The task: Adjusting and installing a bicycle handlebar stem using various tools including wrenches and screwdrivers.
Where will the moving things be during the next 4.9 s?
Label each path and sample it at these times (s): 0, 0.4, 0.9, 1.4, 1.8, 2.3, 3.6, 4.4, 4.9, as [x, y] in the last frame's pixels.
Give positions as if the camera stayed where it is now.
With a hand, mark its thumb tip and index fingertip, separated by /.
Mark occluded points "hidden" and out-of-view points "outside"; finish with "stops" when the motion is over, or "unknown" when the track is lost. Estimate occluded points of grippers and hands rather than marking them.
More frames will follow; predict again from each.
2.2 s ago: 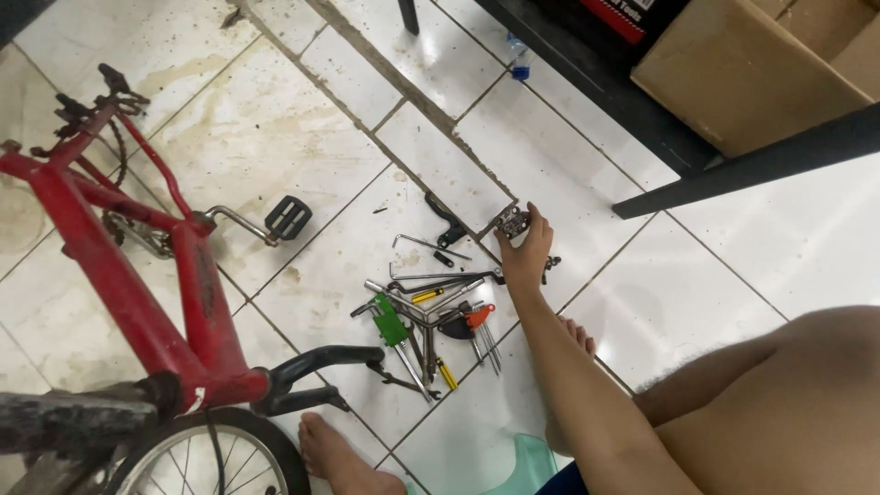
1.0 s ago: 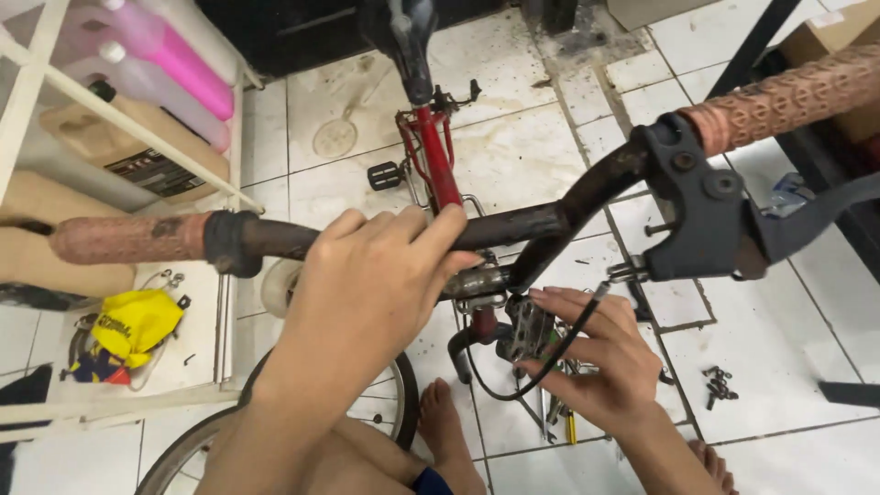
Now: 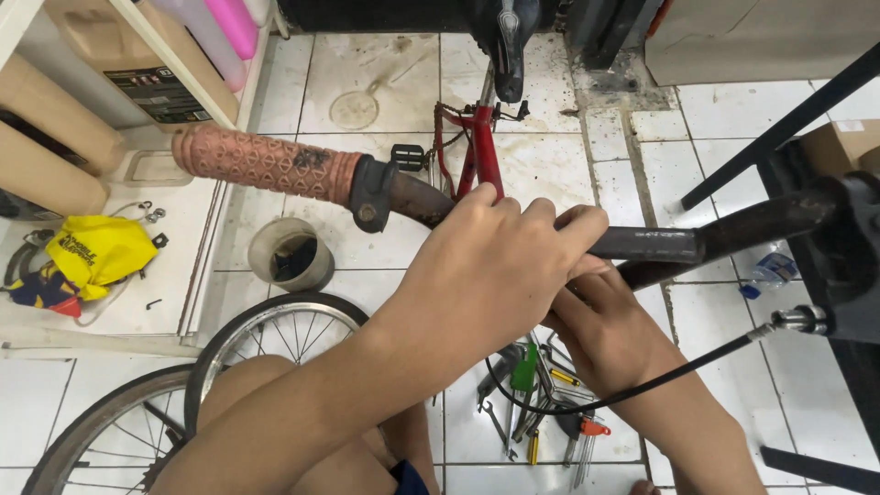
black handlebar with copper-pink grips: [564, 241] [589, 243] [554, 246] [509, 245] [502, 240] [516, 240] [525, 228] [542, 235] [533, 239]
left hand: [597, 256]/[569, 239] [566, 248]/[576, 250] [565, 264]/[532, 245] [520, 263]/[490, 245] [521, 264]/[491, 247] [529, 258]/[500, 239] [555, 246]/[506, 217] [548, 255]/[535, 194] [461, 295]/[426, 265]
right hand: [565, 308]/[536, 295] [550, 316]/[541, 299] [514, 322]/[505, 304] [475, 323]/[468, 294] [479, 319]/[476, 297] [499, 336]/[486, 299] [502, 332]/[496, 272] [522, 278]/[521, 273] [518, 281]/[541, 288]

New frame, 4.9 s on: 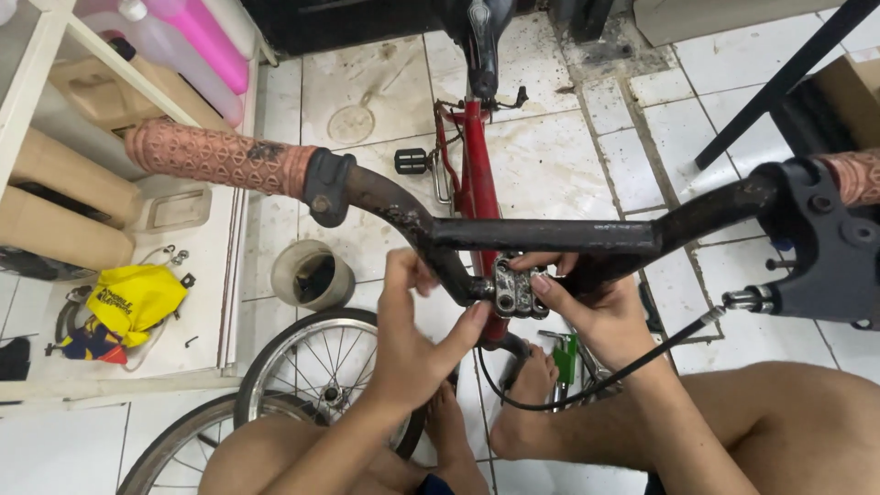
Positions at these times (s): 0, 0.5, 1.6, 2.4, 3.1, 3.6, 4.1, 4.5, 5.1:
black handlebar with copper-pink grips: [543, 235] [505, 190] [504, 218] [506, 245] [507, 234] [506, 239] [509, 239] [503, 236] [501, 234]
silver four-hole stem clamp: [520, 290] [499, 293] [490, 296] [486, 298] [489, 294] [493, 294] [494, 300] [496, 303] [495, 310]
left hand: [480, 303]/[441, 278] [496, 284]/[490, 272] [425, 236]/[448, 234] [410, 246]/[422, 264] [409, 228]/[424, 273] [460, 250]/[435, 289] [491, 311]/[443, 306] [488, 306]/[439, 305] [494, 304]/[483, 285]
right hand: [535, 280]/[559, 284] [508, 273]/[530, 277] [503, 287]/[533, 293] [493, 290]/[528, 297] [500, 334]/[503, 264] [504, 329]/[508, 226] [500, 329]/[514, 276] [494, 334]/[532, 307] [503, 339]/[533, 309]

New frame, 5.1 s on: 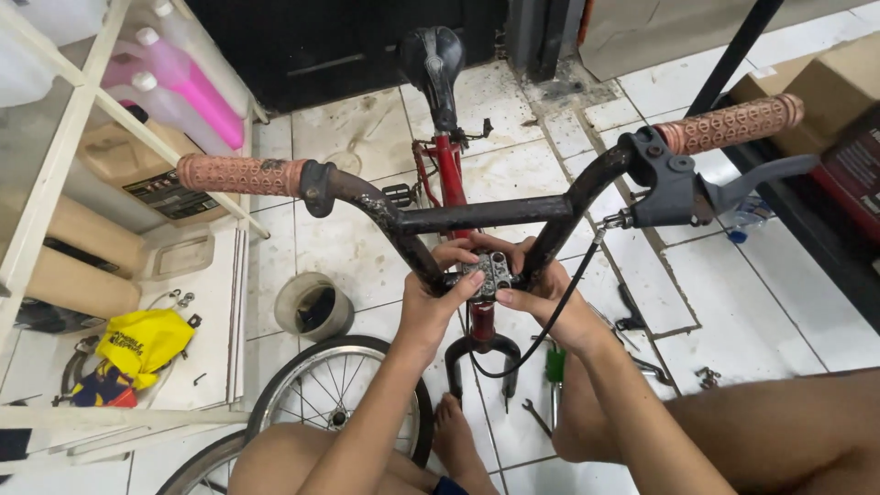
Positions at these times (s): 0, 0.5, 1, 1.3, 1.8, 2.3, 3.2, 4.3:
black handlebar with copper-pink grips: [484, 214] [489, 211] [494, 207] [491, 208] [489, 183] [499, 216] [488, 227] [495, 220]
left hand: [484, 273]/[474, 260] [491, 270]/[478, 260] [488, 265]/[475, 258] [484, 262]/[478, 254] [479, 252]/[482, 248] [484, 264]/[481, 254] [486, 277]/[479, 252] [491, 293]/[479, 246]
right hand: [494, 294]/[516, 271] [503, 273]/[520, 268] [504, 264]/[521, 263] [504, 267]/[523, 263] [507, 263]/[520, 257] [505, 274]/[525, 260] [539, 203]/[513, 205] [545, 206]/[514, 201]

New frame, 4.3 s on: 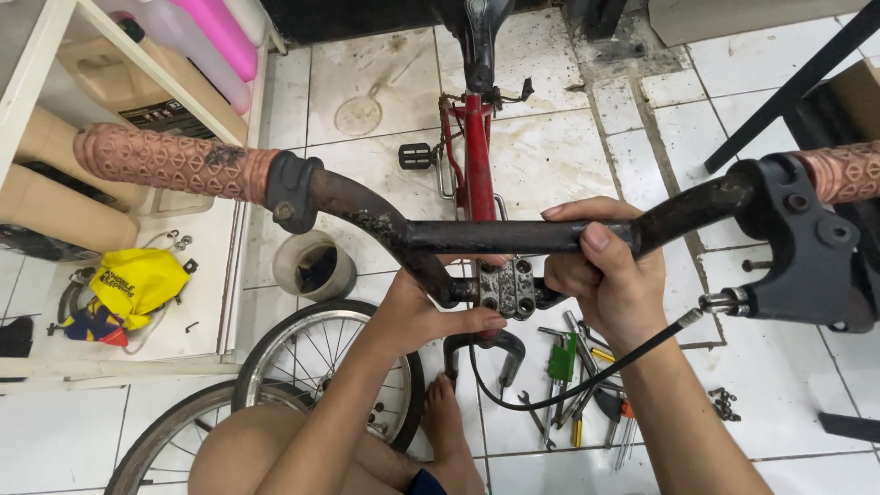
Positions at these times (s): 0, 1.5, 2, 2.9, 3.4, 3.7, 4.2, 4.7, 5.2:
left hand: [502, 326]/[495, 266] [503, 334]/[499, 260] [493, 275]/[477, 252] [503, 325]/[493, 274] [505, 326]/[498, 272] [506, 328]/[494, 269] [507, 332]/[497, 266] [493, 330]/[481, 272] [494, 322]/[483, 237]

